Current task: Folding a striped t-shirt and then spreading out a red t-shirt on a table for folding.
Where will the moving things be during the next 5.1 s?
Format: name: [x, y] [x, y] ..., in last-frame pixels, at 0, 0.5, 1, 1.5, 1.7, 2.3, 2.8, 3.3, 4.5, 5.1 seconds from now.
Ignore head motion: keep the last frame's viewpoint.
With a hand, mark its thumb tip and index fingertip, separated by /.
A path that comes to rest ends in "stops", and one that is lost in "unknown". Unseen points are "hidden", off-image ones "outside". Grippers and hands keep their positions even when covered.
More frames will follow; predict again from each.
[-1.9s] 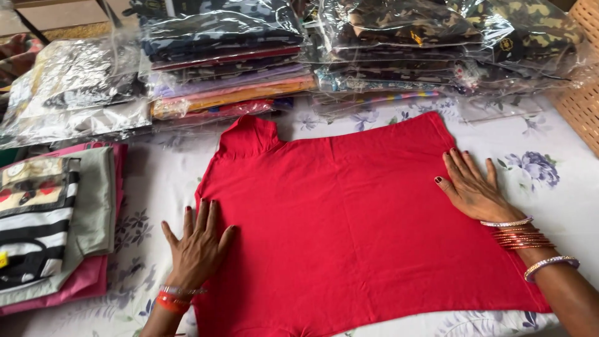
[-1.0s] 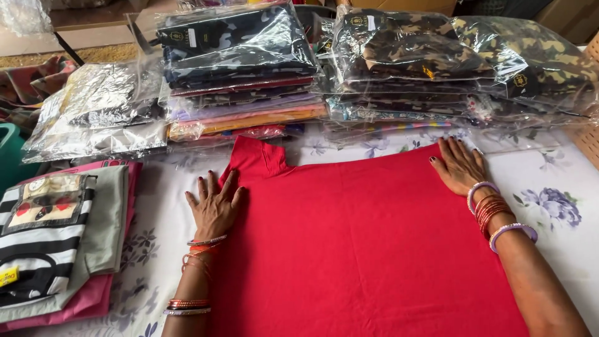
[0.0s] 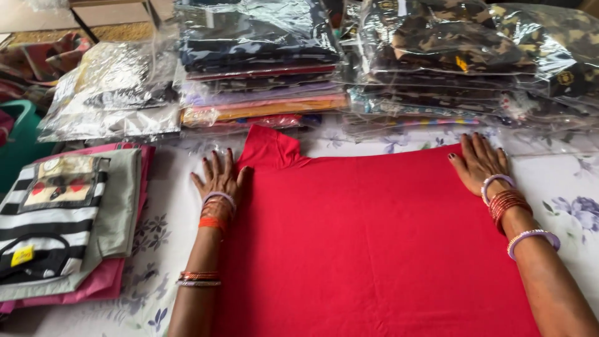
left hand: [245, 169]/[226, 149] [306, 194]/[285, 165] [244, 248]/[224, 214] [317, 275]/[300, 231] outside/[333, 281] outside/[238, 316] outside/[321, 299] outside [349, 280]/[339, 229] [261, 203]/[244, 179]
right hand: [451, 156]/[464, 133] [397, 185]/[407, 158] [463, 215]/[475, 186] [377, 272]/[380, 228] [364, 329]/[350, 277] [511, 326]/[526, 275] outside/[332, 306] outside [355, 289]/[349, 246] [455, 184]/[471, 159]

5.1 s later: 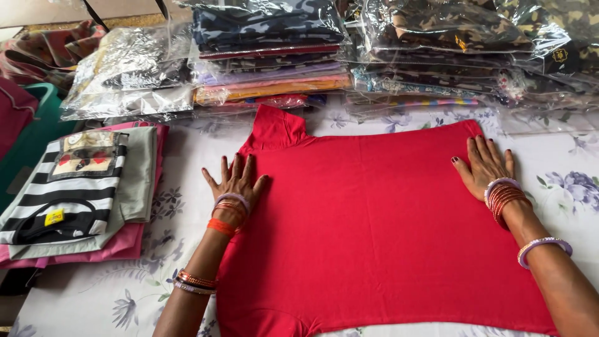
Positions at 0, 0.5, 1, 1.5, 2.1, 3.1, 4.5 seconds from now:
red t-shirt: [370, 227] [367, 229] [368, 227] [361, 226] [363, 219] [362, 210] [374, 215]
left hand: [266, 177]/[250, 154] [324, 184]/[326, 157] [278, 155]/[269, 134] [350, 158]/[346, 132] [237, 149]/[223, 131] [256, 149]/[240, 128] [251, 143]/[235, 128]
right hand: [455, 160]/[472, 137] [370, 180]/[368, 151] [445, 134]/[461, 113] [441, 133]/[455, 112] [435, 131]/[448, 110] [339, 204]/[333, 171] [451, 126]/[461, 106]

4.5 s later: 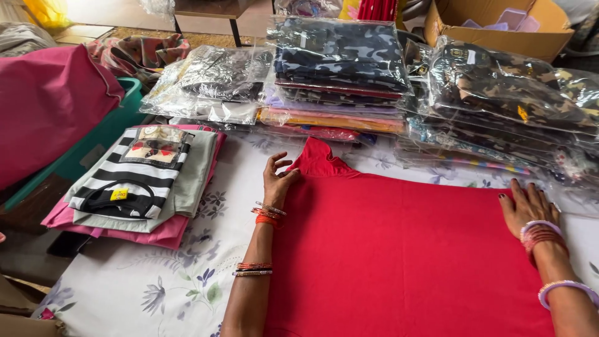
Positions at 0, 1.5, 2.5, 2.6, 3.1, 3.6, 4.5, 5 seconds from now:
left hand: [297, 170]/[285, 153] [303, 167]/[294, 153] [299, 163]/[295, 153] [301, 162]/[298, 153] [304, 162]/[303, 157] [306, 161]/[306, 157] [297, 150]/[297, 144] [310, 189]/[312, 169]
right hand: [503, 197]/[517, 178] [378, 265]/[374, 229] [413, 300]/[414, 255] outside/[399, 288] outside/[590, 313] [357, 292]/[350, 248] [503, 196]/[524, 178] [441, 211]/[450, 187]

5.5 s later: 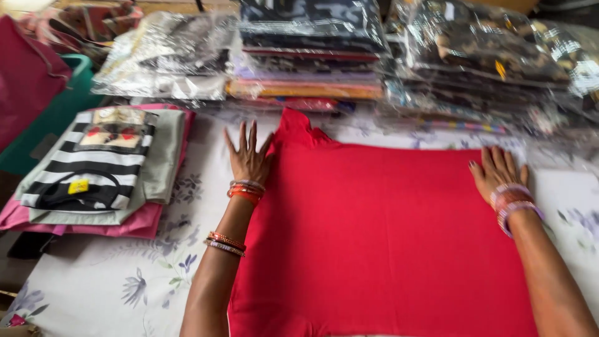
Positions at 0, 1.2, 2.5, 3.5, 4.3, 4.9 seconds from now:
left hand: [278, 155]/[275, 133] [303, 236]/[298, 190] [305, 234]/[298, 199] [306, 229]/[295, 200] [302, 226]/[291, 198] [301, 225]/[291, 201]
right hand: [473, 165]/[488, 145] [445, 272]/[451, 229] [371, 227]/[361, 191] [384, 207]/[377, 176] [428, 168]/[437, 142] [468, 161]/[482, 144]

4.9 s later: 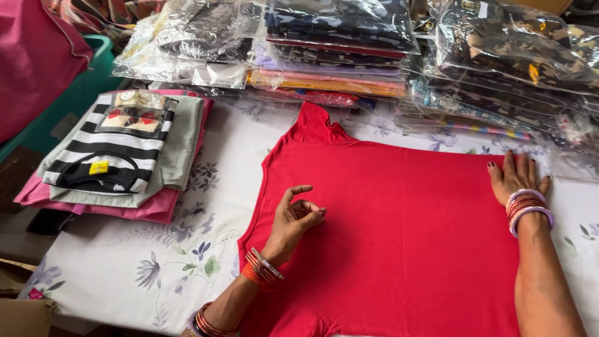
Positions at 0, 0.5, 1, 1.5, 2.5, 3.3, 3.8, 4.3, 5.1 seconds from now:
red t-shirt: [401, 239] [398, 236] [405, 238] [403, 232] [405, 233] [409, 231] [412, 238] [415, 233] [406, 229]
left hand: [320, 213]/[311, 189] [320, 210]/[314, 191] [316, 204]/[317, 203] [364, 187]/[364, 181] [307, 148]/[305, 128] [275, 253]/[267, 217] [349, 285]/[343, 229] [310, 319]/[303, 257] [271, 336]/[283, 314]
right hand: [490, 164]/[506, 148] [394, 216]/[393, 186] [511, 184]/[528, 165] [409, 202]/[417, 175] [515, 170]/[540, 154] [535, 293]/[552, 262] [399, 286]/[406, 243] [430, 311]/[428, 265] [520, 316]/[532, 276]

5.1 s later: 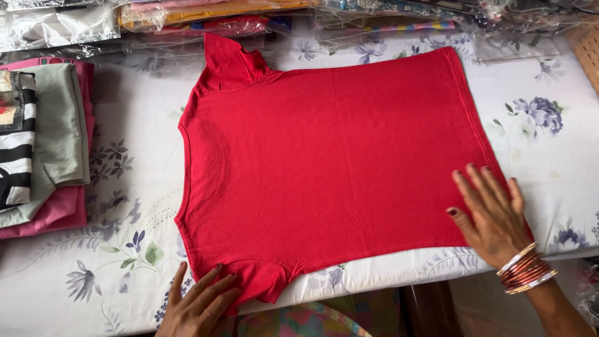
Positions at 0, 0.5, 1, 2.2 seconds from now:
left hand: [231, 310]/[236, 285] [219, 268]/[242, 239] [239, 265]/[240, 251] [235, 220]/[238, 211]
right hand: [453, 211]/[459, 171] [366, 279]/[350, 227] [429, 240]/[417, 219] [518, 190]/[516, 184]

